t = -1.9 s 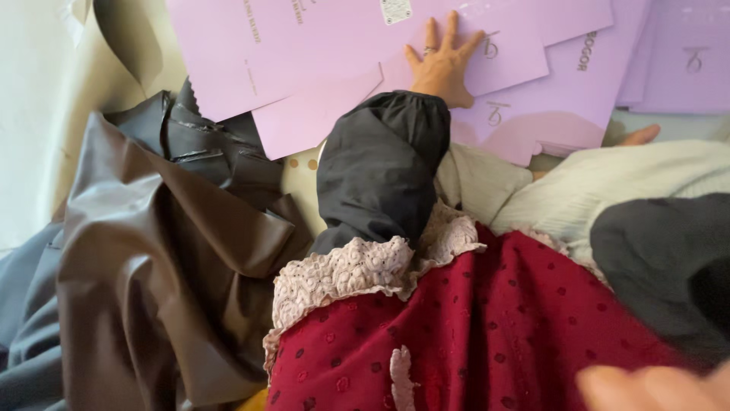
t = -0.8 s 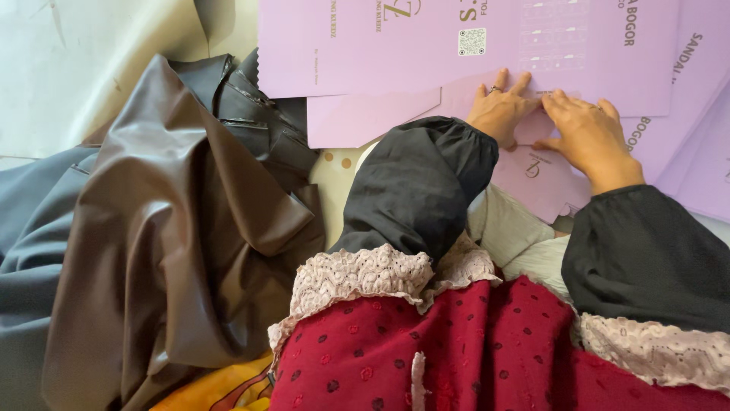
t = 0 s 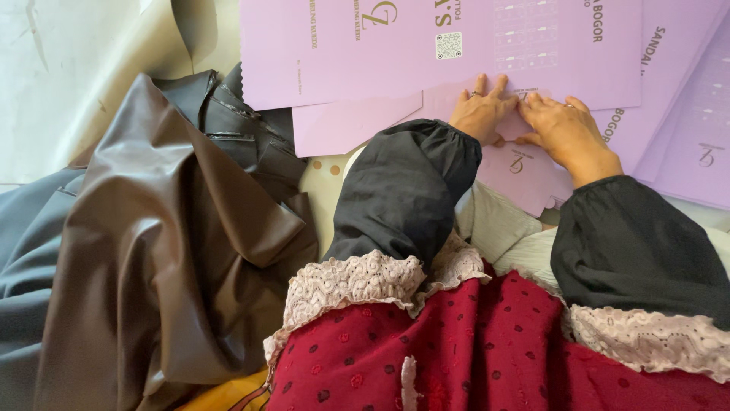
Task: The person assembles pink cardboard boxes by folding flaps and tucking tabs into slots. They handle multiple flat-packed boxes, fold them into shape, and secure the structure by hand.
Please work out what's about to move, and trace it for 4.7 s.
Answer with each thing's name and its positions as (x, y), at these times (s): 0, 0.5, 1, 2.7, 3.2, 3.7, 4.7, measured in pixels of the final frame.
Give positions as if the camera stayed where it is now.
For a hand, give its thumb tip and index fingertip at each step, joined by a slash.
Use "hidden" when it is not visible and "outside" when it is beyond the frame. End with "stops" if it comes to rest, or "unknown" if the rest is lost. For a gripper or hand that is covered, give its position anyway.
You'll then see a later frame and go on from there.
pink cardboard box blank: (445, 57) (443, 54) (447, 58) (646, 46) (565, 68) (543, 66) (529, 77)
left hand: (499, 147)/(522, 95) (508, 140)/(512, 82) (489, 129)/(474, 59) outside (447, 94)/(443, 89) (408, 100)/(377, 94) (541, 120)/(530, 98)
right hand: (520, 142)/(524, 104) (561, 103)/(587, 78) (630, 90)/(659, 82) outside (644, 110)/(712, 65) (575, 139)/(562, 93) (608, 130)/(659, 86)

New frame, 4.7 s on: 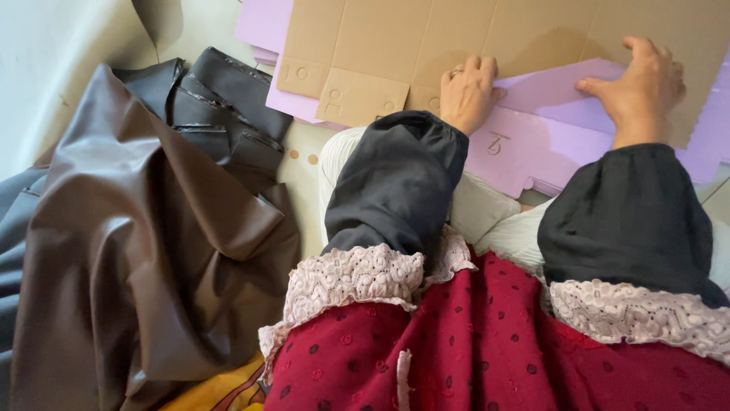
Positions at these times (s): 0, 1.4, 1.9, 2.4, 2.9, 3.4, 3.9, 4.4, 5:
pink cardboard box blank: (502, 40) (509, 42) (505, 37) (503, 31) (505, 36) (504, 37) (500, 29) (492, 26) (513, 25)
left hand: (516, 81)/(503, 58) (455, 127)/(478, 69) (460, 106)/(478, 61) (466, 48)/(459, 23) (467, 43)/(435, 11) (445, 16)/outside outside (425, 37)/(422, 2) (428, 56)/(423, 9)
right hand: (582, 92)/(628, 44) (542, 124)/(559, 101) (495, 115)/(500, 68) (515, 48)/(520, 64) (505, 59)/(532, 18) (442, 127)/(444, 64) (458, 38)/(464, 42) (459, 22)/(473, 2) (590, 56)/(610, 27)

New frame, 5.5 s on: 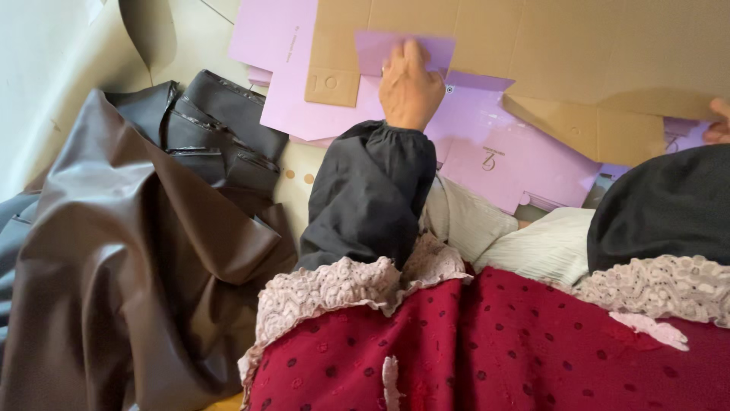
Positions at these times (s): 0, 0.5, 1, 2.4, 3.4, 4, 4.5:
pink cardboard box blank: (525, 48) (537, 43) (540, 65) (529, 24) (505, 49) (491, 36) (495, 29)
left hand: (430, 71)/(423, 57) (440, 46)/(404, 35) (397, 32)/(386, 11) (397, 32)/(401, 21) (415, 10)/(396, 22) (424, 45)/(386, 9) (432, 54)/(384, 9)
right hand: (677, 115)/(689, 119) (612, 95)/(610, 109) (490, 182)/(469, 206) (655, 70)/(662, 43) (568, 65)/(569, 78) (544, 79)/(568, 111) (543, 84)/(572, 111)

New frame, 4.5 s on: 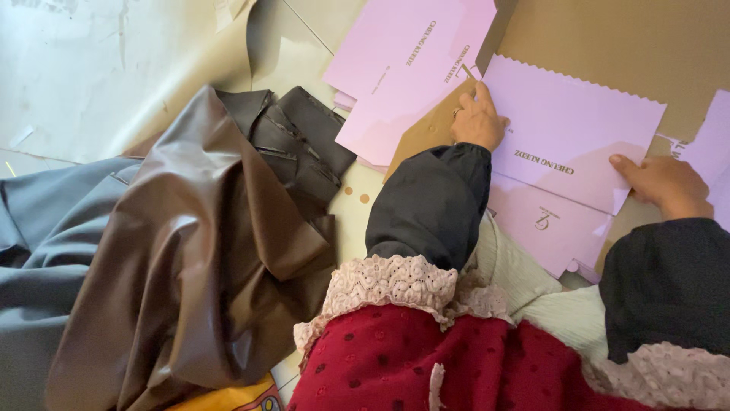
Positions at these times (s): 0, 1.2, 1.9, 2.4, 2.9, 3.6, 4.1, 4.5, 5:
pink cardboard box blank: (576, 103) (579, 118) (561, 124) (564, 114) (583, 100) (580, 90) (562, 92) (547, 103) (518, 81)
left hand: (515, 114)/(480, 69) (486, 88)/(451, 77) (541, 179)/(526, 161) (538, 161)/(527, 149) (520, 127)/(501, 120) (502, 107)/(489, 99) (511, 122)/(500, 113) (513, 143)/(504, 131) (504, 153)/(528, 140)
right hand: (611, 160)/(637, 191) (581, 201)/(644, 125) (562, 191)/(578, 184) (582, 172)/(592, 168) outside outside/(726, 132) (726, 131)/outside (667, 158)/(675, 145) (577, 168)/(576, 165)

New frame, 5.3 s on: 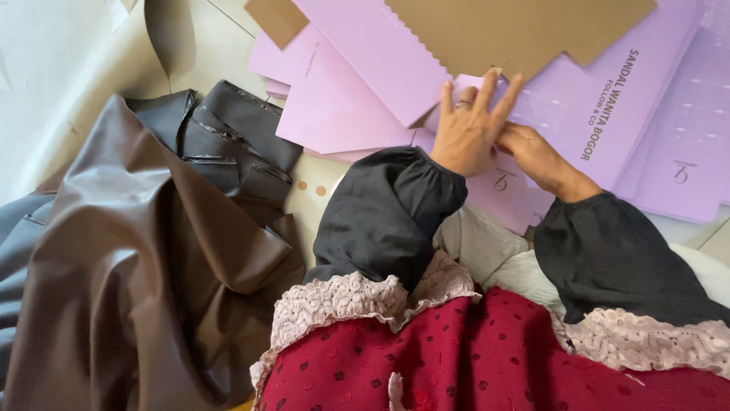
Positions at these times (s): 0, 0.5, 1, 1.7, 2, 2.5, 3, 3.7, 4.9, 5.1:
pink cardboard box blank: (468, 32) (468, 69) (460, 68) (466, 76) (469, 79) (465, 78) (475, 66) (473, 71) (472, 68) (472, 65)
left hand: (493, 137)/(516, 71) (385, 86)/(398, 82) (475, 146)/(487, 90) (483, 113)/(464, 103) (475, 135)/(463, 91) (475, 131)/(462, 88) (474, 124)/(464, 93) (466, 130)/(459, 108) stops
right hand: (492, 132)/(474, 133) (534, 160)/(543, 87) (520, 159)/(524, 101) (530, 105)/(545, 101) (526, 121)/(559, 86) (522, 126)/(551, 89) (522, 136)/(568, 72) (529, 128)/(570, 82) (527, 129)/(562, 94) (527, 129)/(562, 93)

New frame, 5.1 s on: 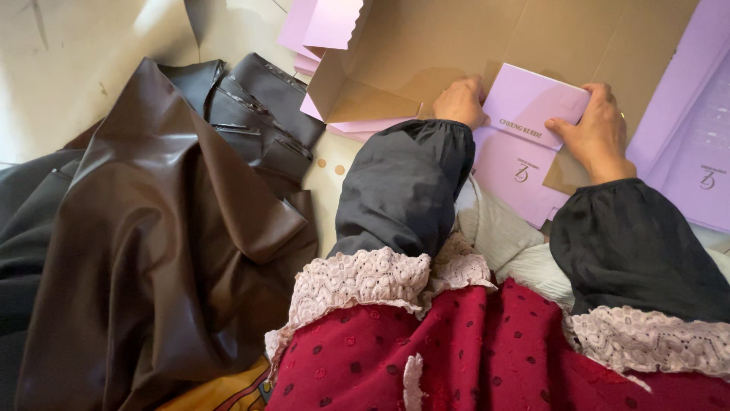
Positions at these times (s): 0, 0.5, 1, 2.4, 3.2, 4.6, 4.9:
left hand: (486, 121)/(479, 98) (488, 119)/(481, 97) (487, 120)/(482, 95) (511, 126)/(505, 112) (507, 133)/(508, 119) stops
right hand: (550, 123)/(590, 88) (551, 123)/(592, 89) (551, 123)/(590, 92) (594, 138)/(591, 130) (585, 140)/(579, 131) (580, 139)/(576, 127) (581, 137)/(577, 125)

